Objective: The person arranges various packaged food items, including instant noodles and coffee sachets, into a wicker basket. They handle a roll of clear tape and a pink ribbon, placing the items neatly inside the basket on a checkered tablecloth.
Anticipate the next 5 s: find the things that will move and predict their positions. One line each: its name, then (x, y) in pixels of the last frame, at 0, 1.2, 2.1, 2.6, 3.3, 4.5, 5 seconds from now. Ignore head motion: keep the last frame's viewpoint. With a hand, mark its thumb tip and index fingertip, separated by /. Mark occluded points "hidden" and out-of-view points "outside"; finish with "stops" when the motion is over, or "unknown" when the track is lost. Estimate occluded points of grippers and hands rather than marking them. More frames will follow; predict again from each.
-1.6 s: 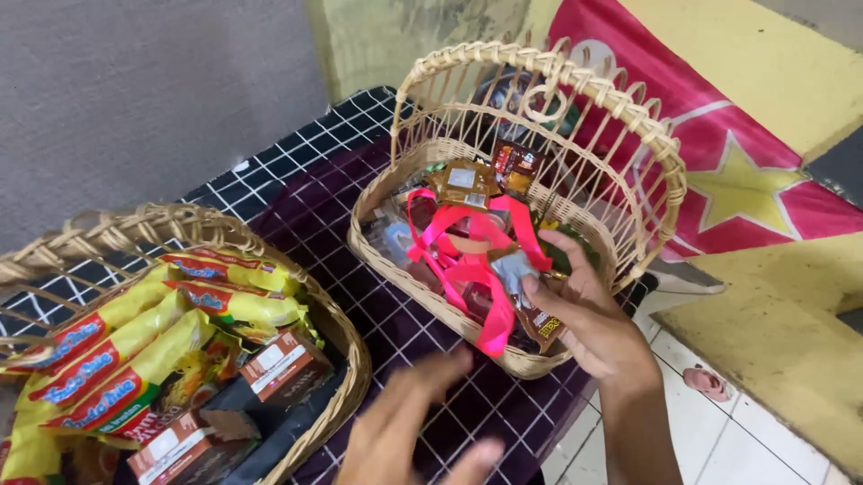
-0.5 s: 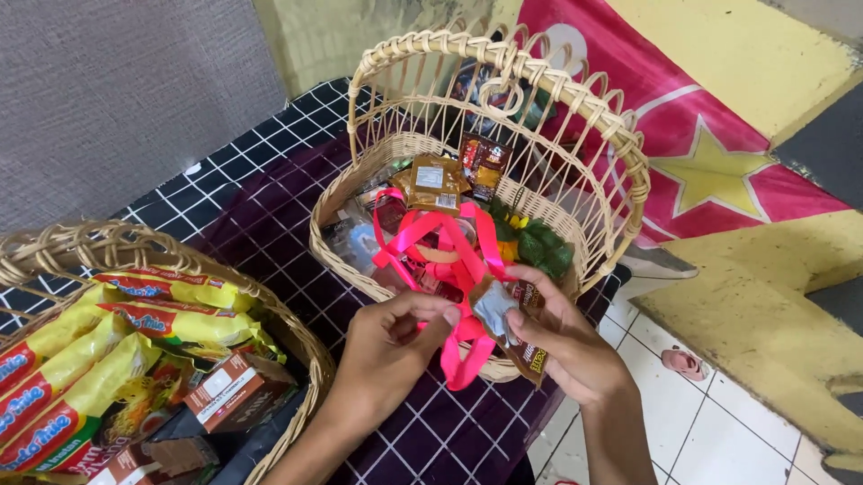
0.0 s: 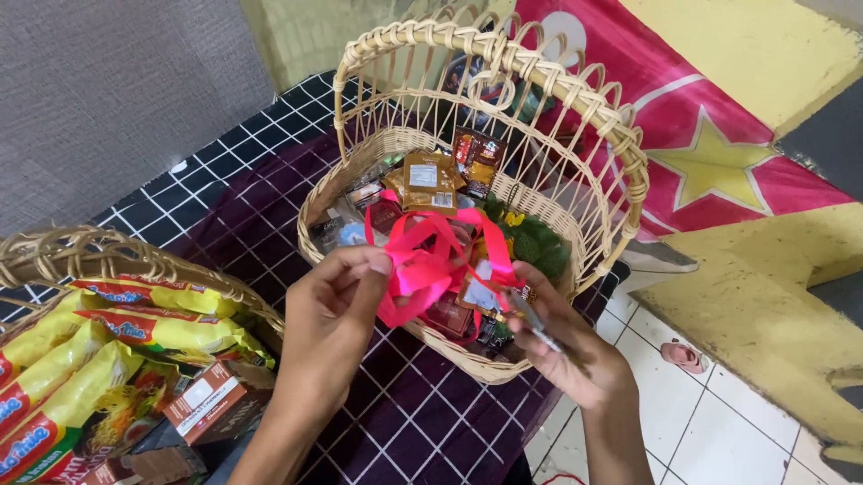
gold Indocafe Coffeemix sachet: (545, 333) (645, 395) (203, 412) outside outside outside outside
tangled pink ribbon bundle: (434, 265) (449, 268) (248, 403) stops
left hand: (388, 264)/(401, 264) (405, 218)/(437, 217) outside/(207, 403) outside outside outside outside
right hand: (544, 319)/(516, 266) (656, 360)/(602, 292) (160, 463)/(153, 463) outside outside outside outside

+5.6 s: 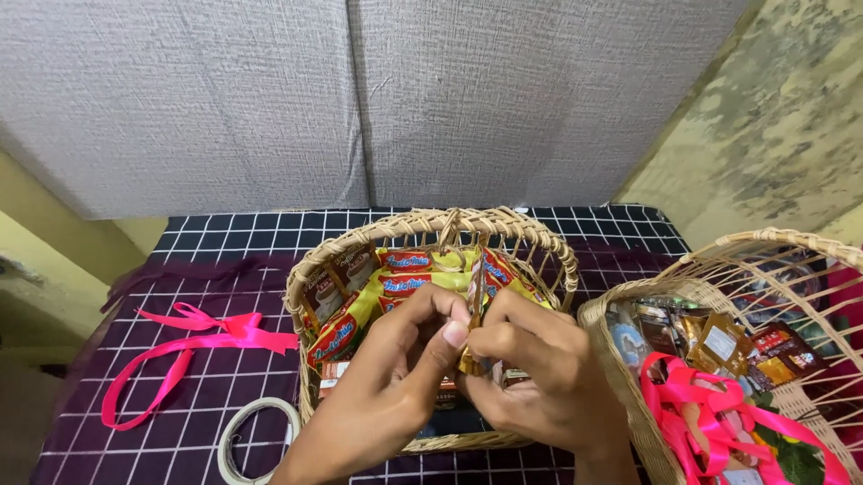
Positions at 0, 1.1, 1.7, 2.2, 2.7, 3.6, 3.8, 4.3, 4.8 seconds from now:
gold Indocafe Coffeemix sachet: (475, 310) (460, 290) (478, 295) (509, 274) (506, 291) (488, 292) (485, 287) (485, 286) (491, 296)
left hand: (463, 321)/(467, 336) (448, 312)/(452, 325) (462, 316)/(464, 328) (503, 334)/(489, 321) (486, 333)/(488, 345) (481, 325)/(482, 334) (477, 316)/(480, 326) stops
right hand: (463, 358)/(472, 348) (448, 343)/(469, 340) (460, 347)/(482, 344) (481, 338)/(521, 327) (465, 344)/(507, 342) (470, 341)/(505, 331) (469, 334)/(504, 323) (468, 332)/(499, 320) (470, 334)/(502, 334)

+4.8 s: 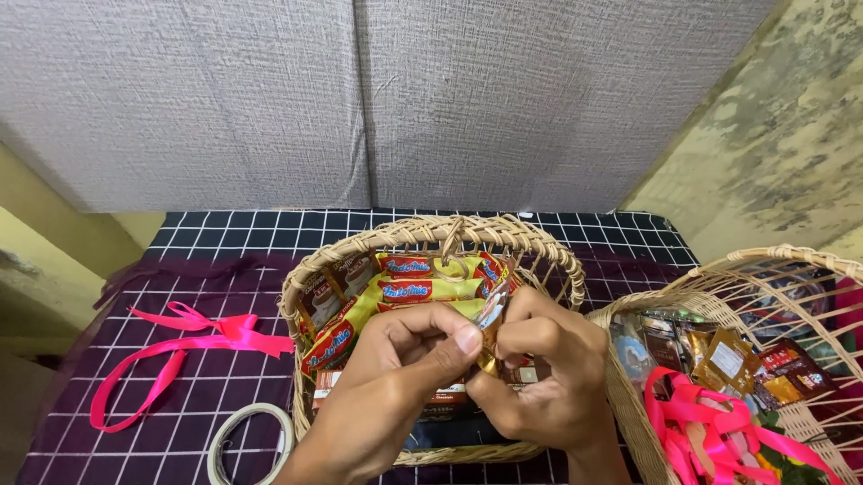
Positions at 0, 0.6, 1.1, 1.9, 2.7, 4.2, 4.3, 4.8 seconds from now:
gold Indocafe Coffeemix sachet: (494, 314) (498, 319) (497, 322) (501, 326) (509, 327) (503, 325) (504, 329) (510, 321)
left hand: (479, 341)/(477, 348) (483, 347)/(483, 355) (482, 342)/(486, 353) (488, 345)/(487, 363) (493, 349)/(490, 371) (486, 340)/(481, 364) (482, 341)/(480, 365) (467, 338)/(468, 361)
right hand: (470, 353)/(504, 356) (485, 358)/(507, 352) (480, 357)/(506, 352) (481, 362)/(506, 364) (482, 362)/(512, 372) (485, 354)/(506, 370) (483, 357)/(516, 368) (485, 368)/(531, 359)

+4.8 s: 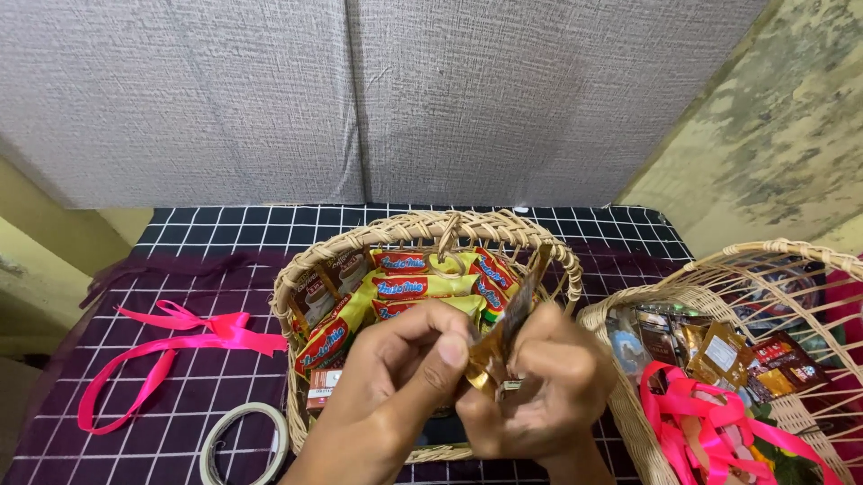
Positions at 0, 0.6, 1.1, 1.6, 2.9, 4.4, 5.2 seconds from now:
gold Indocafe Coffeemix sachet: (507, 321) (497, 279) (510, 273) (457, 261) (469, 261) (484, 283) (482, 271)
left hand: (462, 339)/(463, 363) (443, 334)/(459, 330) (483, 329)/(486, 325) (457, 321)/(455, 311) (471, 331)/(479, 335) (469, 345)/(474, 353) (472, 338)/(478, 353)
right hand: (481, 369)/(528, 360) (521, 322)/(577, 246) (546, 275)/(578, 277) (494, 325)/(496, 306) (495, 332)/(498, 340) (507, 358)/(504, 352) (509, 351)/(500, 344)

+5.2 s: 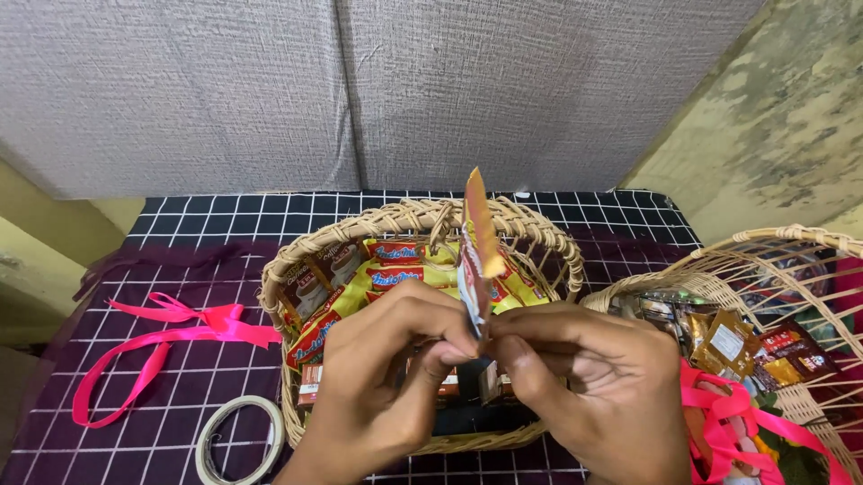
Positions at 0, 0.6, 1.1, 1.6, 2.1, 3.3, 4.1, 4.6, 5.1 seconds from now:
gold Indocafe Coffeemix sachet: (476, 263) (513, 284) (467, 259) (510, 285) (468, 274) (488, 273) (486, 319) (507, 277) (533, 296)
left hand: (463, 338)/(471, 352) (453, 334)/(488, 354) (461, 335)/(469, 348) (473, 340)/(493, 349) (470, 334)/(469, 341) (466, 337)/(474, 349) (447, 364)/(453, 372) (476, 340)/(463, 328) (472, 333)/(466, 342)
right hand: (506, 347)/(496, 339) (498, 350)/(536, 359) (501, 353)/(550, 291) (498, 352)/(598, 362) (521, 358)/(584, 312) (491, 362)/(504, 332) (506, 399)/(513, 390) (505, 373)/(529, 333) (516, 374)/(593, 384)

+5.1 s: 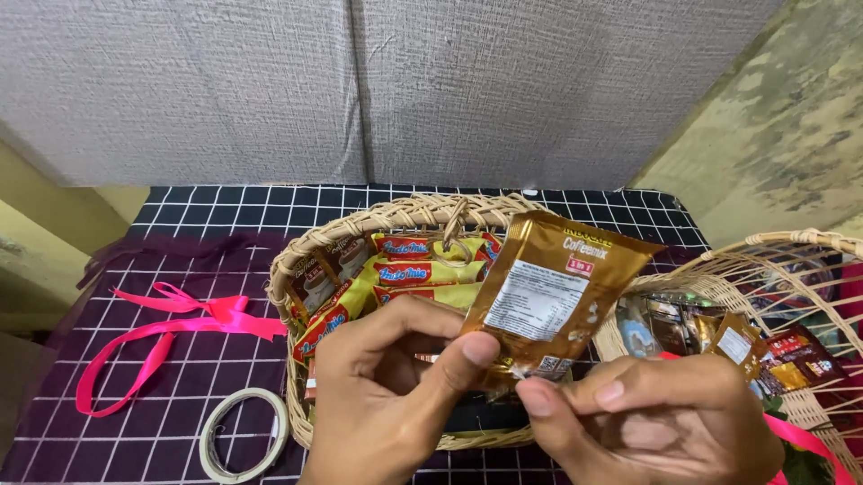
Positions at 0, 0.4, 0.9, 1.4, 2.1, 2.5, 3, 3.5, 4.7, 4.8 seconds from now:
gold Indocafe Coffeemix sachet: (550, 299) (497, 262) (513, 268) (519, 281) (548, 284) (540, 283) (532, 277) (543, 263) (530, 262) (530, 264)
left hand: (488, 336)/(480, 345) (460, 314)/(451, 324) (482, 326)/(449, 352) (495, 344)/(458, 371) (515, 363)/(479, 380) (516, 364)/(472, 381) (512, 365)/(478, 372) (517, 344)/(493, 357) (489, 329)/(485, 337) (485, 325)/(481, 337)
right hand: (531, 378)/(612, 391) (514, 364)/(577, 364) (517, 349)/(588, 361) (506, 379)/(585, 338) (514, 353)/(533, 343) (515, 356)/(545, 343) (533, 343)/(558, 329) (527, 332)/(541, 315) (505, 320)/(526, 315) (516, 322)/(526, 315)

